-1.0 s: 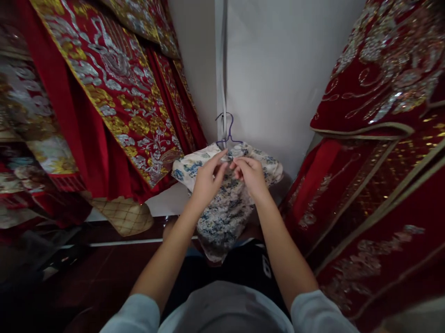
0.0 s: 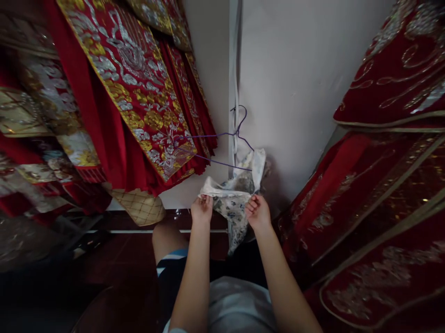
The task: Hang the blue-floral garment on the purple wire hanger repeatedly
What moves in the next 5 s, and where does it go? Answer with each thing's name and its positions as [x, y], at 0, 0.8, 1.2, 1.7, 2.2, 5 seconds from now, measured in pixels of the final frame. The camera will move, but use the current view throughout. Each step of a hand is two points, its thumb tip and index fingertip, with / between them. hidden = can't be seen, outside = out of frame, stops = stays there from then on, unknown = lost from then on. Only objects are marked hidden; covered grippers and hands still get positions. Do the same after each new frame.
white garment with blue floral print: [237, 199] [241, 234] [255, 218] [227, 203] [231, 201] hidden
right hand: [253, 194]/[255, 201] [248, 196]/[235, 213] [262, 197]/[263, 190] [243, 162]/[241, 163] [256, 163]/[267, 173] [217, 314]/[208, 233]

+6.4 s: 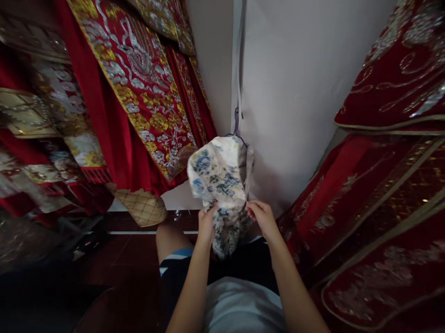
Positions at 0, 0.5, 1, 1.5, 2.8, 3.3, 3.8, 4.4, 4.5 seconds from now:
white garment with blue floral print: [223, 188] [232, 190] [231, 187] [228, 185] [242, 187] [242, 204] [235, 236] [250, 222] [241, 220]
left hand: [218, 203]/[215, 201] [235, 216]/[236, 212] [237, 215]/[239, 216] [239, 218]/[239, 222] [205, 191]/[205, 194] [225, 191]/[226, 194] [233, 196]/[235, 198] [229, 229]/[226, 221] [219, 224]/[212, 224]
right hand: [246, 203]/[245, 210] [235, 211]/[233, 218] [237, 196]/[234, 202] [241, 147]/[238, 151] [247, 191]/[245, 196] [257, 195]/[254, 201] [239, 215]/[235, 217] [260, 201]/[256, 193] [259, 202]/[261, 197]

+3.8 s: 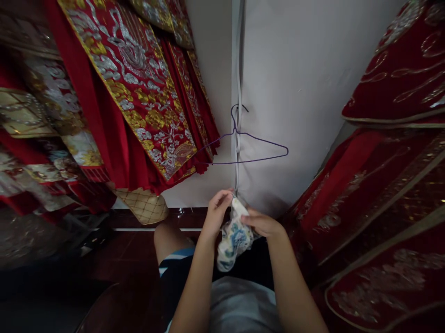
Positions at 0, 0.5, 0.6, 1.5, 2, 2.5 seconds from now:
white garment with blue floral print: [234, 236] [250, 222] [241, 220] [232, 207] [228, 203] [224, 199]
left hand: [232, 195]/[234, 197] [229, 228]/[225, 220] [218, 223]/[212, 223] [197, 212]/[199, 207] [192, 185]/[188, 189] [209, 158]/[216, 148]
right hand: [238, 215]/[234, 217] [260, 201]/[256, 192] [259, 201]/[261, 196] [242, 167]/[243, 174] [247, 164]/[248, 171] [243, 167]/[246, 176]

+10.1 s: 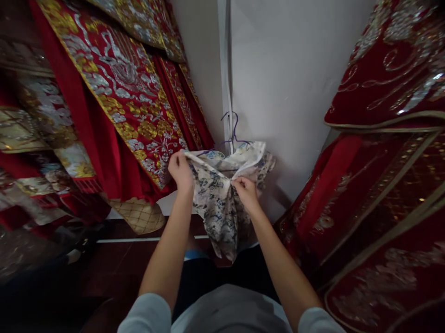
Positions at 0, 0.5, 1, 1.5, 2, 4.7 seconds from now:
white garment with blue floral print: [224, 192] [238, 203] [239, 227] [249, 220] [226, 210] [239, 194]
right hand: [233, 181]/[235, 186] [249, 196]/[251, 203] [246, 195]/[237, 207] [248, 186]/[250, 182] [238, 166]/[246, 174] [298, 153]/[289, 162]

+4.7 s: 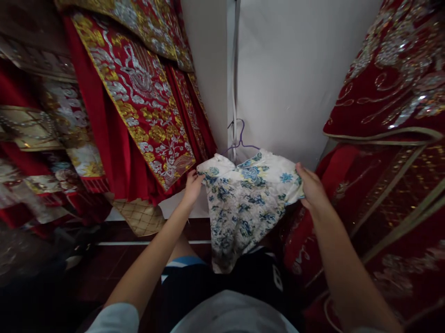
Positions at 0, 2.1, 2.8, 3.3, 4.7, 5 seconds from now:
white garment with blue floral print: [242, 199] [223, 193] [219, 198] [225, 193] [226, 199] [237, 200]
left hand: [202, 174]/[199, 169] [225, 211]/[218, 195] [203, 208]/[193, 201] [232, 218]/[232, 221] unknown

